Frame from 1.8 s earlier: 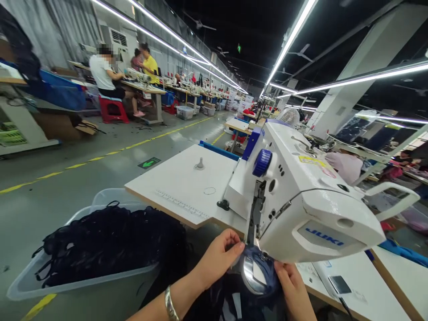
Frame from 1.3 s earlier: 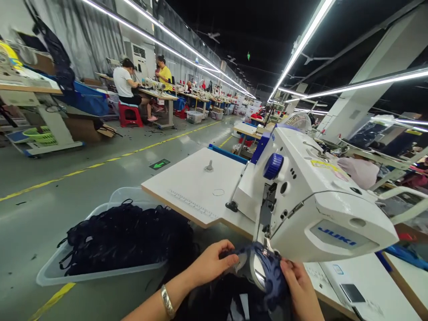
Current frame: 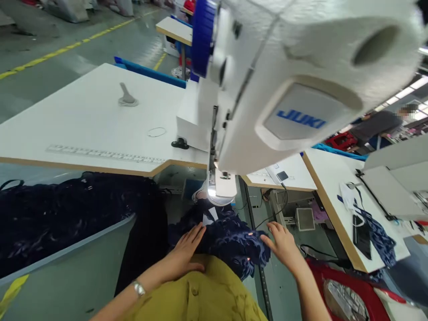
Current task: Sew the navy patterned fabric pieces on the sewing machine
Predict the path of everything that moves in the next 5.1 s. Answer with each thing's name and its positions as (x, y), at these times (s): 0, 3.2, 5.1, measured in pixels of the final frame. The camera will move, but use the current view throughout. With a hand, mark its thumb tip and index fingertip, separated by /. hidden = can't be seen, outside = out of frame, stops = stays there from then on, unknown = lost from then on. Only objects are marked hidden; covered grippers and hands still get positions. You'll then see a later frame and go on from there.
bundle of navy patterned fabric pieces: (227, 239) (240, 235) (229, 230)
left hand: (202, 267)/(205, 227) (246, 235)/(236, 245) (231, 228)/(233, 217)

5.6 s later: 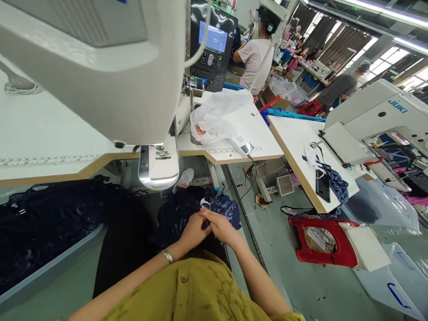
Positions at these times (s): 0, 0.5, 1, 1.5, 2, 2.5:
left hand: (210, 226)/(211, 218) (202, 221)/(201, 229) (199, 227)/(205, 225) (184, 233)/(181, 237) (192, 221)/(192, 220) (200, 233)/(198, 219)
right hand: (212, 222)/(197, 214) (205, 231)/(205, 229) (210, 223)/(210, 224) (201, 214)/(195, 212) (193, 231)/(193, 229) (209, 221)/(206, 220)

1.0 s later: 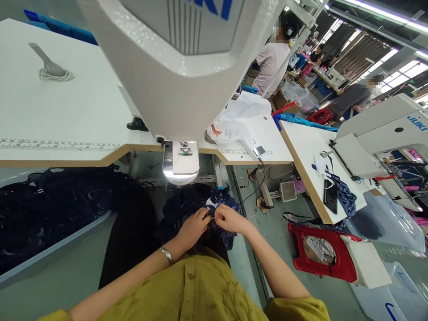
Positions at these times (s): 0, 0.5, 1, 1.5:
left hand: (205, 223)/(211, 221) (191, 227)/(188, 231) (200, 216)/(199, 215) (207, 229)/(204, 215)
right hand: (217, 220)/(218, 221) (210, 211)/(204, 208) (200, 226)/(200, 224) (216, 218)/(213, 217)

